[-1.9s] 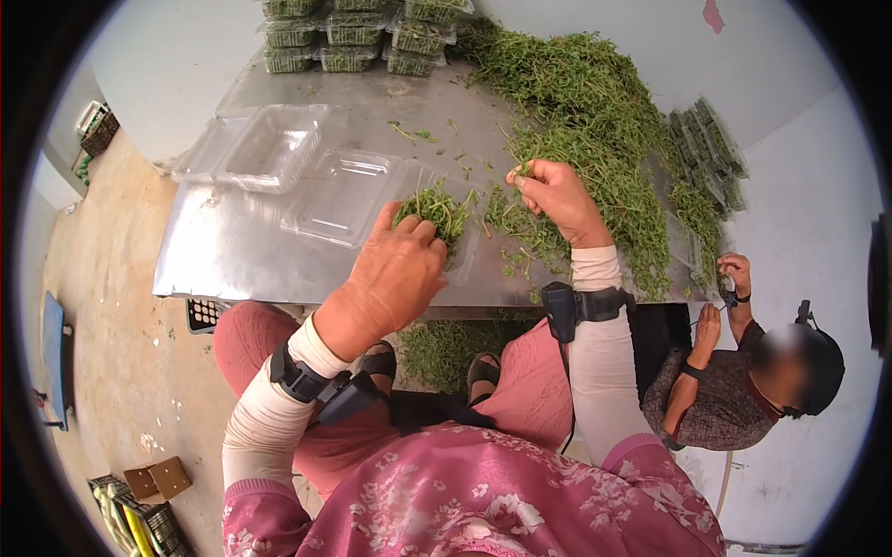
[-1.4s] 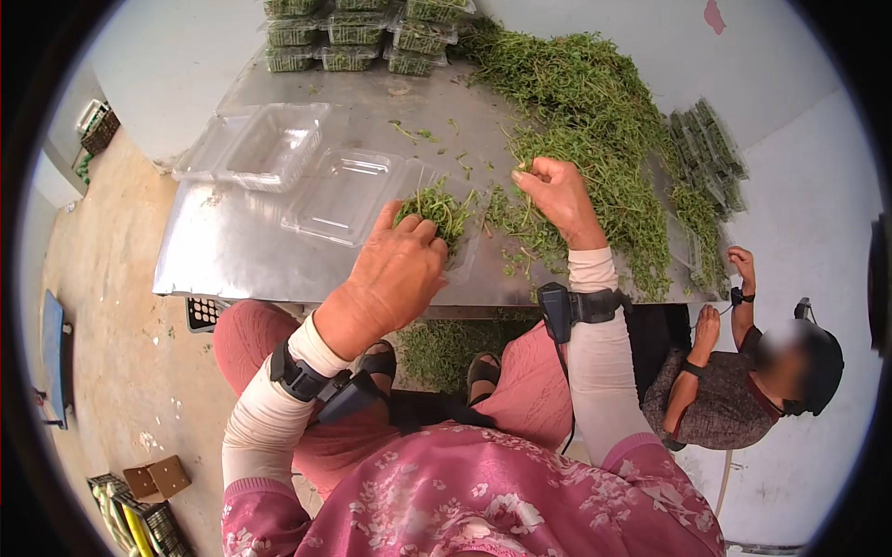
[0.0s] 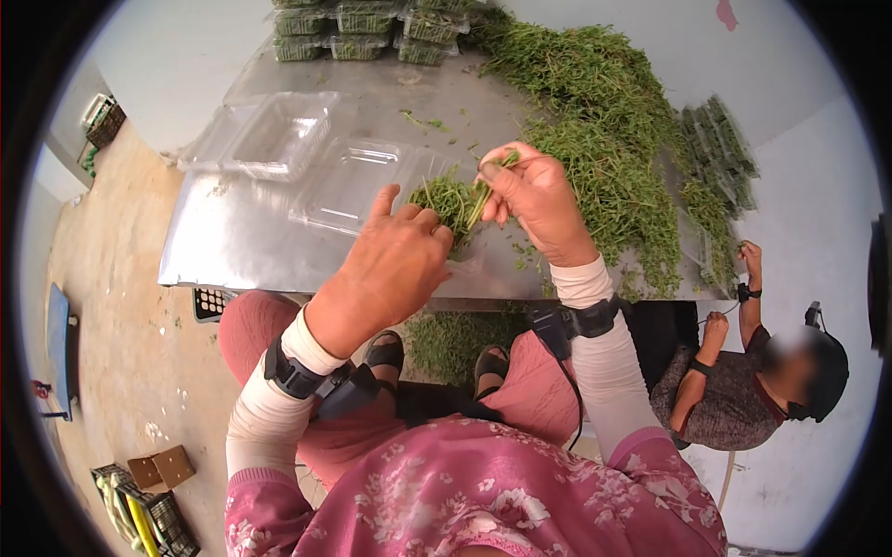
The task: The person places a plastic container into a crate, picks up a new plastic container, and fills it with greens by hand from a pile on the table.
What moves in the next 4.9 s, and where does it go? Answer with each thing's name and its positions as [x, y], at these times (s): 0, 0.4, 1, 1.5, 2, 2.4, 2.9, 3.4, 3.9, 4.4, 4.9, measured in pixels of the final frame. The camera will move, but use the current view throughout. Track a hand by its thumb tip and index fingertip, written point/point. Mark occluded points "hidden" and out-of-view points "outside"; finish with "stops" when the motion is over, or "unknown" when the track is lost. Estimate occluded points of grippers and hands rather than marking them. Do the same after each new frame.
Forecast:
small bunch of green sprigs: [488, 184] [477, 193] [467, 192] [468, 193] [464, 196] [465, 199] [457, 205] [453, 212] [454, 199] hidden hidden
left hand: [438, 272]/[434, 248] [442, 275]/[435, 251] [459, 223]/[458, 180] [453, 225]/[462, 181] [448, 219]/[458, 180] [444, 218]/[452, 193] [437, 210]/[439, 190] [430, 194]/[430, 179] [469, 266]/[459, 232] [469, 285]/[457, 240] [467, 282]/[454, 243]
right hand: [482, 168]/[478, 169] [469, 179]/[466, 181] [467, 185]/[463, 185] [462, 190]/[459, 188] [465, 187]/[462, 189] [470, 187]/[469, 190] [471, 202]/[474, 197] [483, 189]/[483, 193] [508, 184]/[508, 185] [504, 223]/[500, 209] [511, 218]/[514, 217]

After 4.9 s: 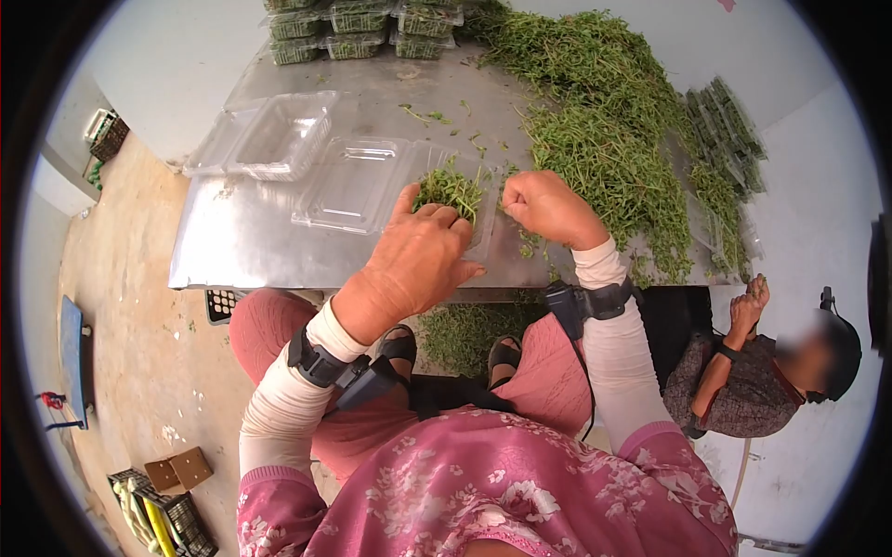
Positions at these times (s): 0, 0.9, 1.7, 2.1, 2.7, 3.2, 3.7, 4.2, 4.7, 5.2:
left hand: [472, 271]/[458, 232] [470, 271]/[458, 234] [465, 265]/[472, 218] [465, 264]/[471, 216] [465, 262]/[462, 224] stops
right hand: [515, 206]/[518, 205] [506, 161]/[494, 153] [526, 156]/[519, 152] [577, 172]/[575, 175] [559, 197]/[576, 205] [555, 188]/[559, 193] [551, 194]/[549, 194] [557, 198]/[556, 187] [563, 188]/[563, 181] [552, 188]/[554, 182]

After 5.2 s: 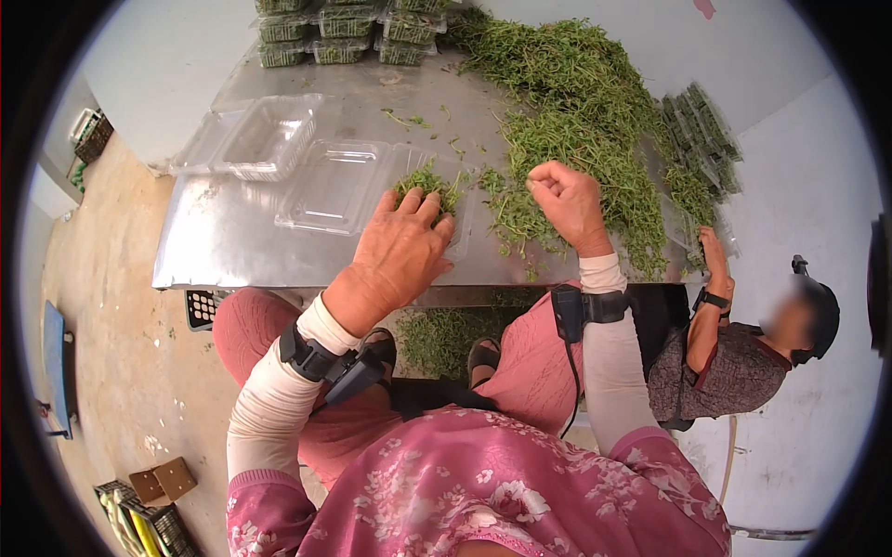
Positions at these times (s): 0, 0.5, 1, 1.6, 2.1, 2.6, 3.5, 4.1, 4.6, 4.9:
thin green stems: hidden hidden hidden [527, 181] [451, 166] [435, 169] [430, 180] [427, 181] [462, 177] [453, 181]
left hand: [443, 262]/[443, 223] [446, 259]/[443, 222] [443, 262]/[444, 220] [456, 257]/[456, 206] [377, 152]/[374, 143] [403, 172]/[406, 160] [409, 185]/[411, 161] [407, 182]/[405, 180] [420, 196]/[419, 193] [405, 185]/[402, 180]
right hand: [529, 188]/[531, 183] [513, 227]/[507, 209] [517, 220]/[525, 217] [528, 173]/[532, 174] [455, 157]/[459, 158] [446, 173]/[447, 178] [444, 183]/[442, 179] [446, 185]/[440, 176] [464, 158]/[462, 146] [459, 166]/[457, 162]

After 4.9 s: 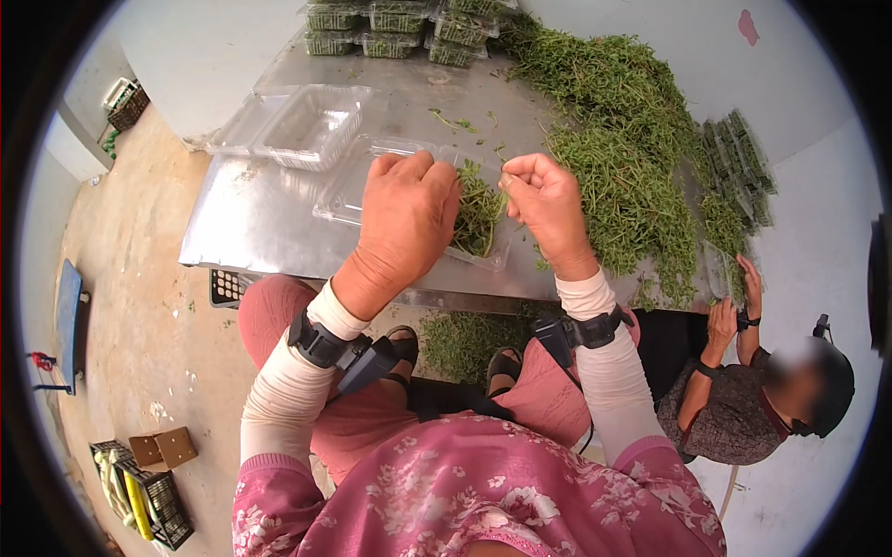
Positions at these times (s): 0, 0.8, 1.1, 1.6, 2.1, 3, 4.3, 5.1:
long leafy green sprigs: hidden hidden hidden hidden hidden hidden [585, 222] [579, 185]
left hand: [450, 192]/[448, 187] [490, 264]/[469, 223] [495, 279]/[475, 232] [495, 275]/[468, 235] [492, 273]/[466, 236] [477, 266]/[459, 230] [477, 256]/[469, 224] [456, 210]/[453, 209]
right hand: [505, 178]/[504, 173] [498, 198]/[500, 187] [494, 207]/[495, 201] [600, 191]/[611, 197] [594, 200]/[613, 189] [600, 223]/[604, 219] [592, 211]/[592, 215] [589, 176]/[585, 176]

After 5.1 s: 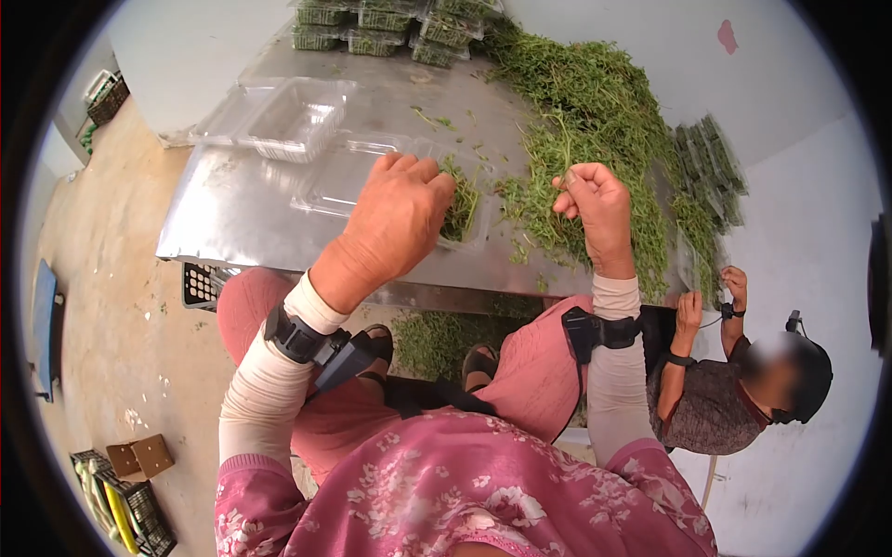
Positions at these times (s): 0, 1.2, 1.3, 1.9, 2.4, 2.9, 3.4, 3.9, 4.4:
long leafy green sprigs: [557, 181] [438, 143] [438, 143] [438, 141] [442, 141] [444, 143] [436, 132] [428, 137] [442, 157]
left hand: [440, 202]/[437, 201] [440, 158]/[453, 159] [438, 157]/[451, 158] [438, 159]/[447, 154] [437, 167]/[435, 151] [436, 166]/[440, 155] [431, 155]/[433, 144] [423, 155]/[422, 146] [434, 178]/[431, 155]
right hand: [567, 172]/[564, 173] [488, 172]/[488, 159] [500, 168]/[502, 149] [495, 206]/[495, 193] [502, 223]/[498, 210] [508, 186]/[512, 179] [479, 188]/[490, 180] [470, 237]/[452, 226] [468, 221]/[467, 217]

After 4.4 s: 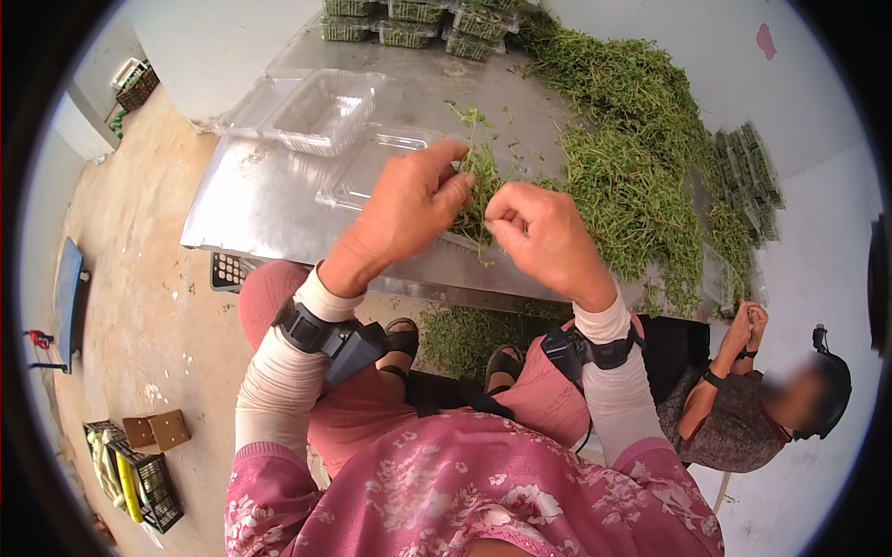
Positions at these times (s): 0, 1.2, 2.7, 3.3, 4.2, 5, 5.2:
long leafy green sprigs: [474, 156] [480, 158] [493, 188] [493, 188] hidden hidden hidden
leafy green sprig: hidden hidden hidden [601, 217] [607, 200] [607, 193] [609, 190]
left hand: [465, 178]/[462, 152] [460, 170]/[462, 157] [476, 208]/[479, 195] [467, 252]/[458, 238] [474, 263]/[465, 237] [465, 251]/[456, 245] [469, 256]/[462, 241]
right hand: [499, 224]/[498, 220] [506, 187]/[503, 184] [612, 206]/[618, 206] [594, 220]/[601, 215] [617, 184]/[616, 190] [618, 186]/[615, 175] [619, 185]/[617, 171]

